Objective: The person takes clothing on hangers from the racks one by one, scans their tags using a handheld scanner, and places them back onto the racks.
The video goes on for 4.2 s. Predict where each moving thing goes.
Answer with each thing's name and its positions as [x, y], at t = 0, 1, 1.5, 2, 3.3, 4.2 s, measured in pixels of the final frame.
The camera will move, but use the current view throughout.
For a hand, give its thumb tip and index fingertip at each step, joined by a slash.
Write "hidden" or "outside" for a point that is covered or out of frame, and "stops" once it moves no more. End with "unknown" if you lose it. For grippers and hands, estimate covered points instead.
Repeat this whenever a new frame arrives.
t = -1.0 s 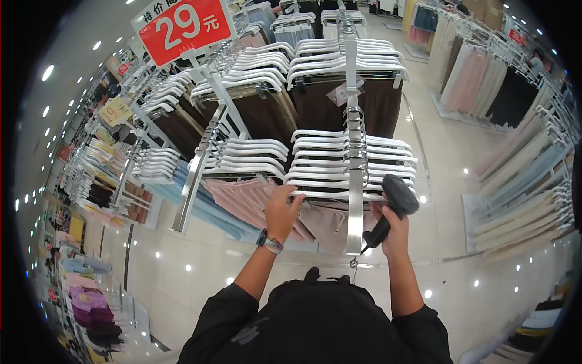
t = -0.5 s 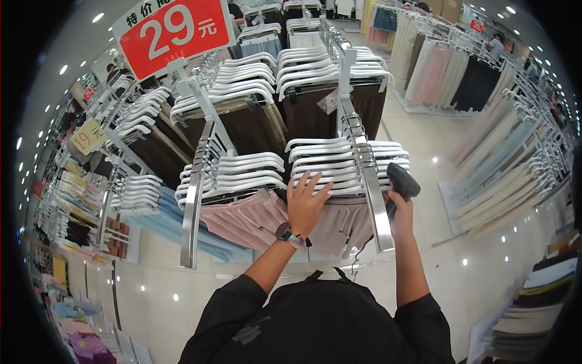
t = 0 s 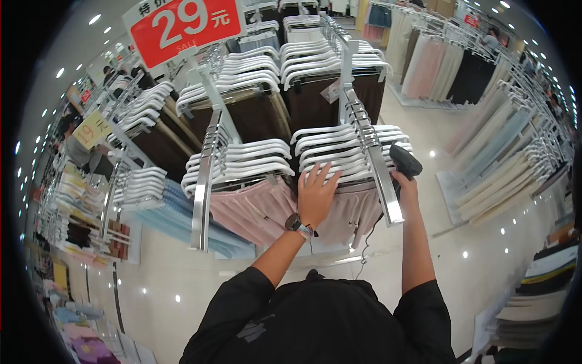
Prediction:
black handheld barcode scanner: [404, 164] [302, 295] [197, 324] [170, 261] [133, 214] [131, 297]
pale blue pants on white hanger: [177, 226] [177, 226] [177, 226] [177, 226] [165, 227] [178, 267]
left hand: [334, 186]/[338, 172] [275, 310]/[275, 307] [206, 337]/[206, 334] [189, 337]/[191, 336] [138, 267]/[141, 265] [125, 287]/[133, 267]
right hand: [393, 173]/[392, 169] [313, 311]/[309, 302] [208, 336]/[204, 328] [169, 274]/[168, 270] [127, 217]/[133, 207] [126, 299]/[127, 287]

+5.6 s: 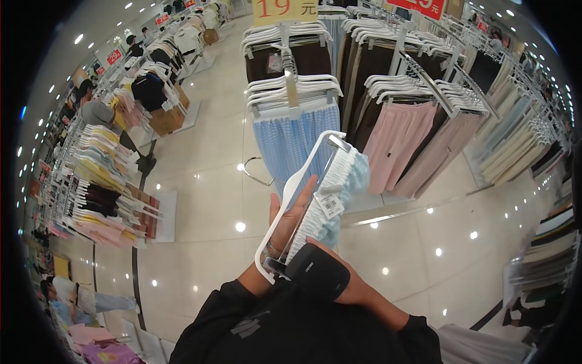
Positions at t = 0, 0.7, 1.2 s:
black handheld barcode scanner: [317, 272] [350, 274] [351, 282]
pale blue pants on white hanger: [323, 205] [303, 222] [319, 230]
left hand: [271, 192]/[318, 183] [272, 196]/[313, 191] [290, 208]/[331, 206]
right hand: [313, 287]/[312, 244] [335, 292]/[339, 285] [337, 300]/[339, 297]

